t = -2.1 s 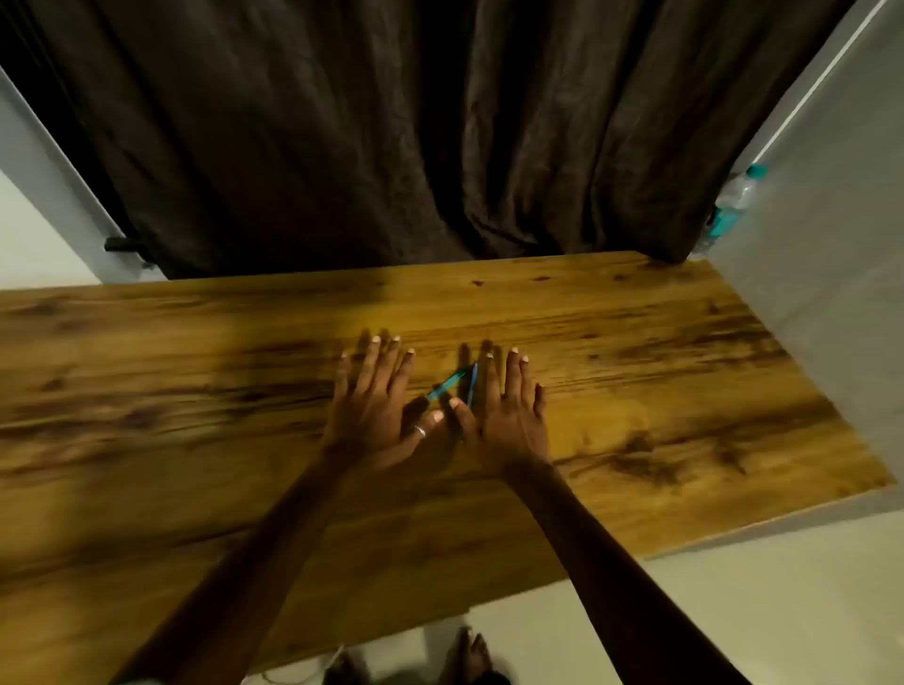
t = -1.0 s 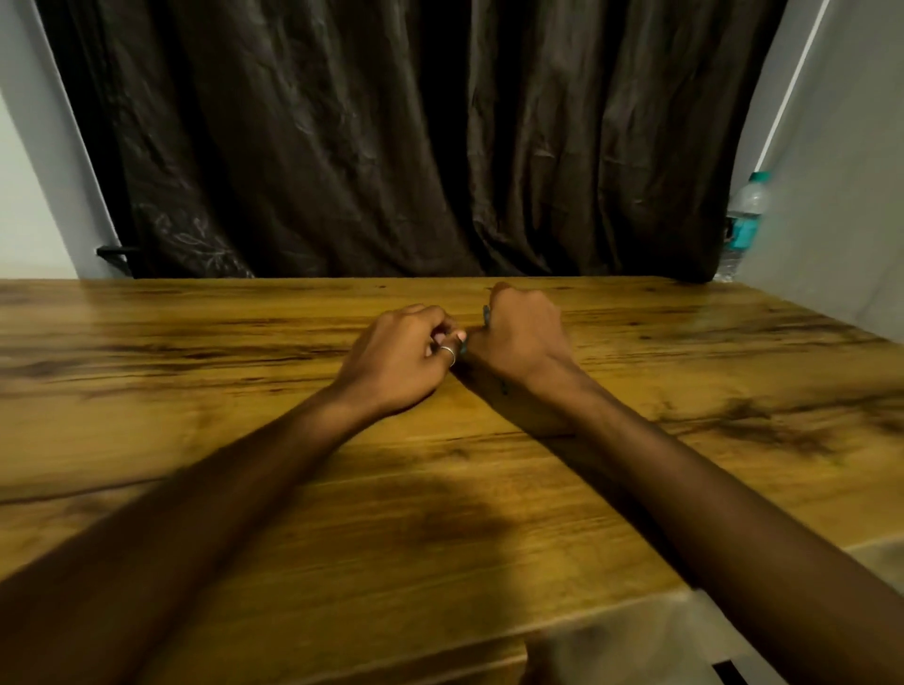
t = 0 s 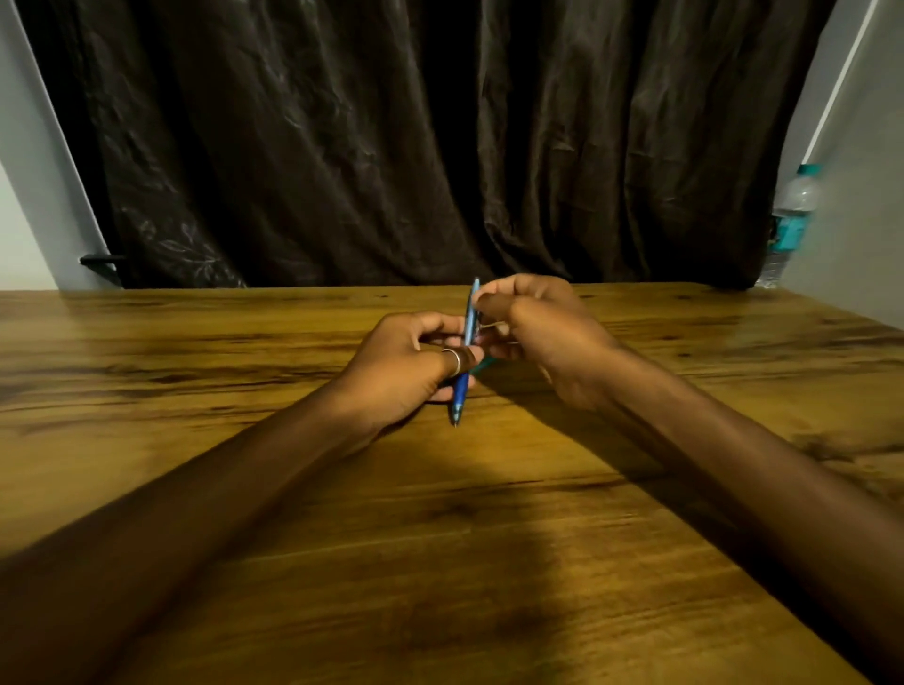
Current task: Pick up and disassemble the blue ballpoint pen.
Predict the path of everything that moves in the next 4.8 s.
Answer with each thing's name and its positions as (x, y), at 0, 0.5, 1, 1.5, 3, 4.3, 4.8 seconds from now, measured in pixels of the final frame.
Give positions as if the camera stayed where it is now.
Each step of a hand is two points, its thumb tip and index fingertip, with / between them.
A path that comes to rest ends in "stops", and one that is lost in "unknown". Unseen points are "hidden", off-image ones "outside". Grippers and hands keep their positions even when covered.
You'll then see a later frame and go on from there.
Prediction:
blue ballpoint pen: (465, 353) (451, 362) (443, 369) (438, 359) (425, 385) (419, 371) (420, 370)
small silver pen tip: (476, 281) (480, 294) (483, 305) (463, 290) hidden (520, 402) (520, 401)
left hand: (477, 353)/(485, 328) (466, 347)/(472, 339) (460, 359)/(466, 351) (448, 348)/(456, 341) (459, 340)/(470, 344) (449, 328)/(457, 340) (449, 328)/(458, 338)
right hand: (482, 301)/(471, 302) (471, 283)/(467, 297) (515, 276)/(504, 280) (495, 365)/(490, 370) (478, 327)/(470, 310) (525, 390)/(508, 384) (521, 398)/(504, 384)

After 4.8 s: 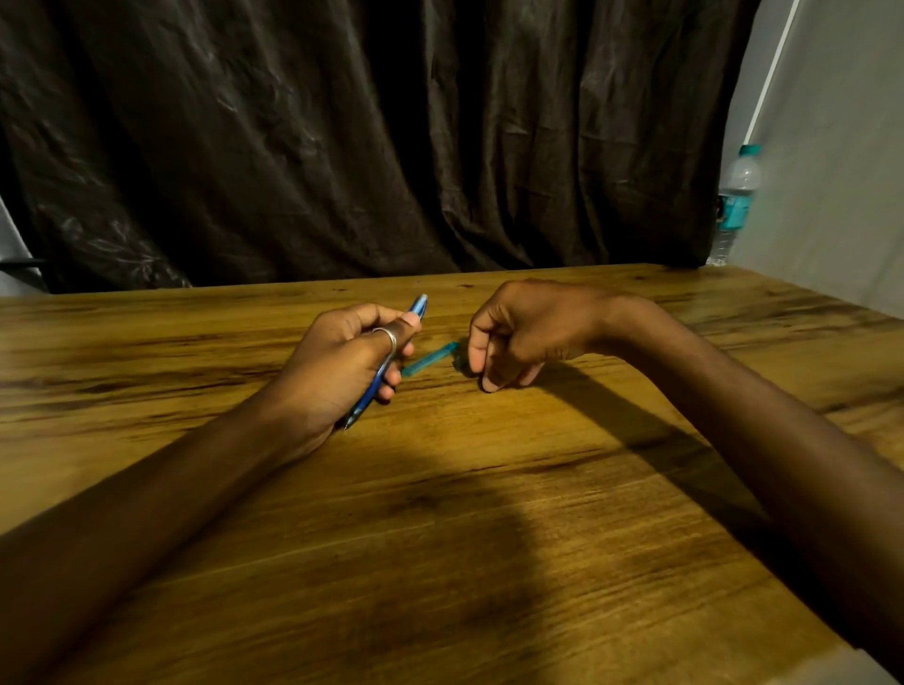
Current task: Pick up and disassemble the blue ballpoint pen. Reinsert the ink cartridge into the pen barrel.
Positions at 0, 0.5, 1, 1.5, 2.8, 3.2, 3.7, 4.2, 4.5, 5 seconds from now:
blue ballpoint pen: (386, 362) (388, 327) (407, 319) (411, 330) (343, 307) (342, 310) (322, 306) stops
teal pen barrel: (429, 359) (429, 359) (429, 359) (441, 355) (385, 310) (384, 313) (360, 309) stops
small teal end cap: (453, 346) (453, 346) (453, 346) (460, 351) (405, 298) (405, 300) (412, 321) (392, 360) stops
left hand: (414, 317)/(425, 326) (400, 307)/(409, 310) (436, 329)/(417, 341) (438, 348)/(419, 355) (381, 319)/(387, 322) (381, 324)/(390, 326) (362, 314)/(369, 315) (360, 306)/(368, 305) (361, 308)/(369, 305) (364, 311)/(371, 311)
right hand: (491, 385)/(473, 371) (479, 333)/(473, 339) (478, 291)/(481, 291) (462, 282)/(463, 282) (415, 307)/(408, 291) (418, 309)/(411, 295) (423, 317)/(417, 313) (399, 357)/(388, 356) (398, 357)/(387, 354) (409, 316)/(400, 317)

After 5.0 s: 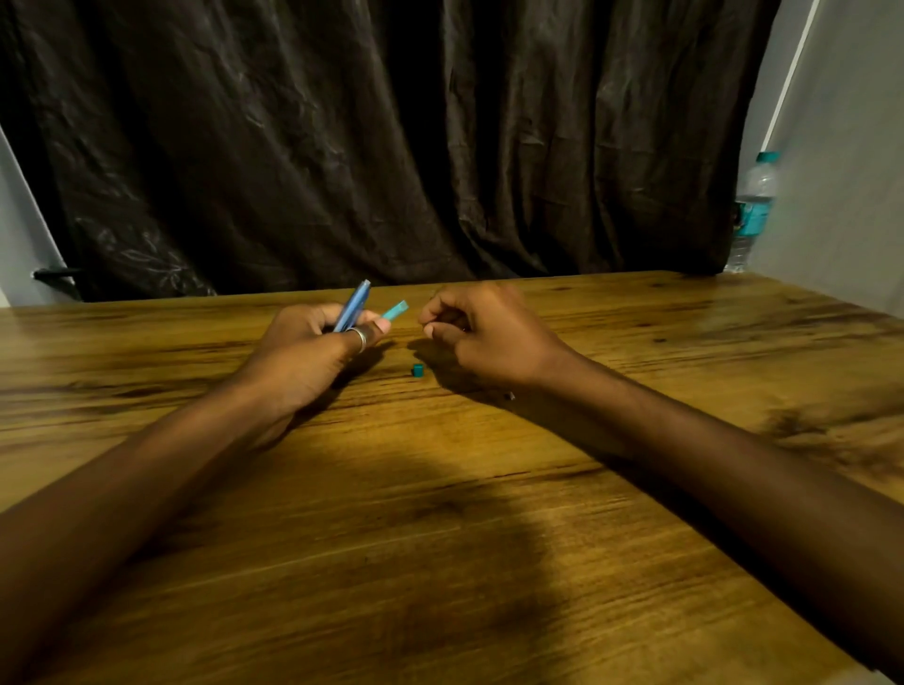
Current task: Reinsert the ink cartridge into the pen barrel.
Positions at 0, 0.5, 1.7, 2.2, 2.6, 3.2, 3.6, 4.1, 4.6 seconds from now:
blue ballpoint pen: (350, 312) (350, 304) (336, 288) (346, 299) (370, 324) (378, 342) (378, 353) stops
teal pen barrel: (387, 316) (393, 318) (381, 306) (398, 320) (404, 340) (391, 366) (386, 384) (405, 385) (406, 383)
thin ink cartridge: hidden hidden hidden hidden hidden (432, 330) (466, 302) (461, 306) (458, 310)
left hand: (388, 320)/(395, 320) (392, 314)/(397, 313) (385, 294)/(384, 268) (386, 320)/(390, 319) (406, 344)/(407, 344) (412, 348)/(404, 373) (412, 360)/(399, 381) stops
right hand: (430, 324)/(422, 325) (428, 322)/(419, 310) (416, 337)/(406, 320) (433, 327)/(421, 309) (434, 339)/(423, 324) (453, 320)/(442, 307) (467, 296)/(463, 287) (462, 300)/(459, 291) (460, 304)/(455, 293)

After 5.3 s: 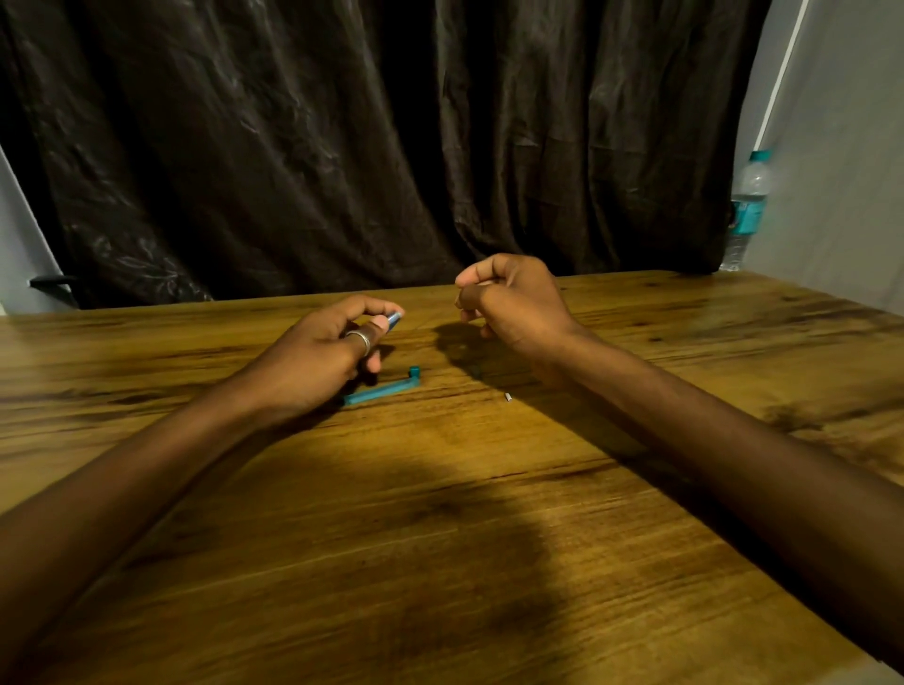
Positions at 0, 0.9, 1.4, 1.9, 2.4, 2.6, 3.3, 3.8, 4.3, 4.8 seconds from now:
blue ballpoint pen: (370, 338) (377, 340) (377, 342) (379, 343) (383, 344) (381, 344) (363, 358) (368, 367) (370, 364) (359, 326)
teal pen barrel: (380, 391) (380, 391) (380, 391) (380, 391) (380, 391) (380, 391) (391, 387) (396, 383) (395, 385) (399, 341)
small teal end cap: (414, 371) (414, 371) (414, 371) (414, 371) (414, 371) (414, 371) (413, 373) (418, 374) (426, 354) (421, 327)
thin ink cartridge: (458, 302) (433, 300) (428, 305) (419, 316) (413, 321) hidden hidden hidden hidden hidden
left hand: (387, 314)/(409, 309) (387, 325)/(414, 311) (391, 327)/(415, 311) (396, 326)/(414, 306) (399, 330)/(416, 309) (397, 328)/(414, 306) (401, 377)/(386, 379) (401, 385)/(393, 385) (401, 388)/(395, 383) (396, 347)/(398, 345)
right hand: (460, 294)/(455, 283) (461, 282)/(456, 266) (451, 291)/(446, 275) (427, 311)/(424, 292) (419, 321)/(418, 302) (419, 321)/(416, 302) (424, 365)/(398, 358) (423, 370)/(405, 367) (432, 354)/(418, 351) (431, 330)/(421, 325)

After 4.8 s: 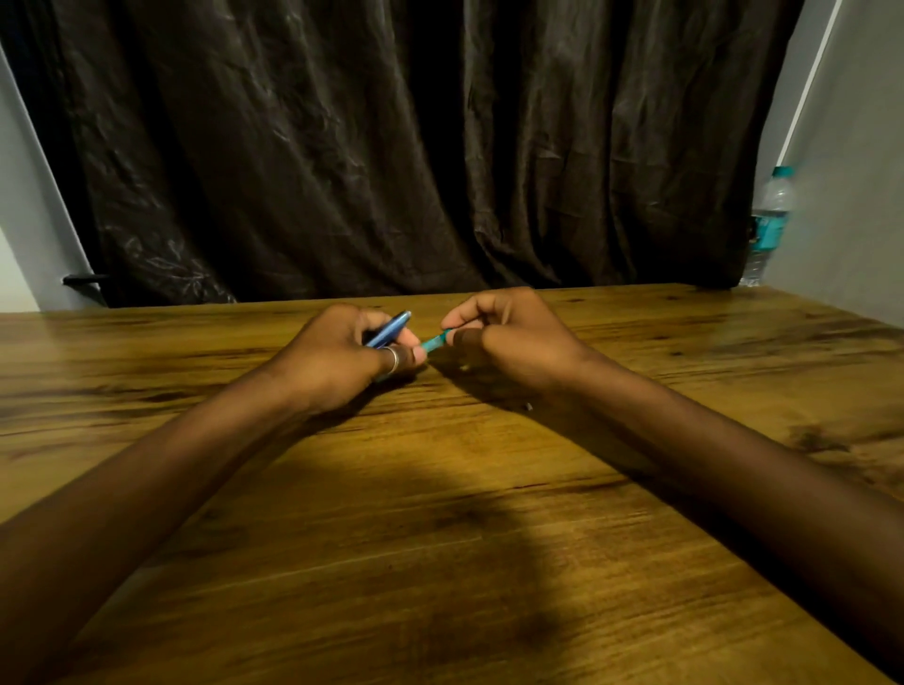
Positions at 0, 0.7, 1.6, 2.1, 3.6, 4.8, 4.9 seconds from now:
blue ballpoint pen: (384, 333) (386, 330) (389, 333) (392, 350) (404, 344) (430, 343) (429, 343)
teal pen barrel: (424, 349) (422, 343) (423, 346) (421, 362) (415, 387) stops
small teal end cap: (445, 336) (443, 329) (443, 333) (439, 348) (437, 376) stops
small silver pen tip: (528, 407) (528, 407) (528, 407) (528, 407) (531, 408) (460, 323) (461, 325)
left hand: (419, 355)/(421, 353) (425, 347)/(425, 345) (428, 353)/(423, 344) (427, 365)/(414, 361) (417, 330)/(408, 373) (431, 338)/(453, 328) (431, 339)/(453, 329)
right hand: (454, 339)/(444, 333) (453, 332)/(442, 321) (449, 336)/(440, 329) (465, 317)/(457, 321) (536, 409)/(516, 398) (470, 323)/(479, 294) (472, 324)/(478, 295)

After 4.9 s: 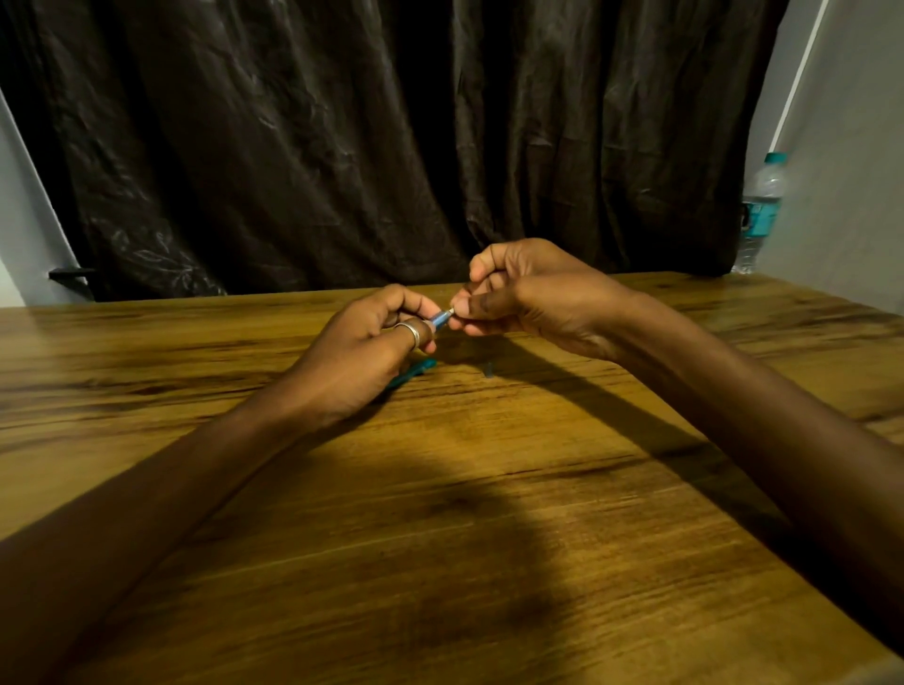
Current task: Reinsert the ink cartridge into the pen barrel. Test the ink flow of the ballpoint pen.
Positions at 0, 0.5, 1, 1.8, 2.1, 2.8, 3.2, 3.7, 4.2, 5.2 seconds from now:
blue ballpoint pen: (421, 332) (422, 336) (420, 337) (409, 337) (409, 339) (413, 338) (417, 340) (420, 340) (421, 341) (444, 311)
small silver pen tip: (452, 312) hidden hidden (435, 320) (434, 322) (437, 323) (441, 325) (443, 324) hidden hidden
small translucent pen cap: (487, 370) (487, 370) (487, 370) (487, 370) (477, 355) (453, 320) (448, 321) (447, 322) hidden hidden
left hand: (422, 327)/(444, 316) (423, 333)/(443, 322) (420, 333)/(441, 326) (410, 332)/(428, 326) (412, 333)/(428, 329) (416, 334)/(430, 333) (424, 336)/(436, 335) (422, 335)/(437, 334) (422, 336)/(439, 335) (433, 326)/(448, 332)
right hand: (463, 312)/(469, 282) (460, 321)/(463, 292) (455, 319)/(459, 294) (468, 324)/(466, 319) (478, 370)/(472, 361) (467, 324)/(455, 307) (462, 325)/(451, 308) (461, 324)/(449, 307) (458, 327)/(447, 309) (477, 243)/(468, 257)

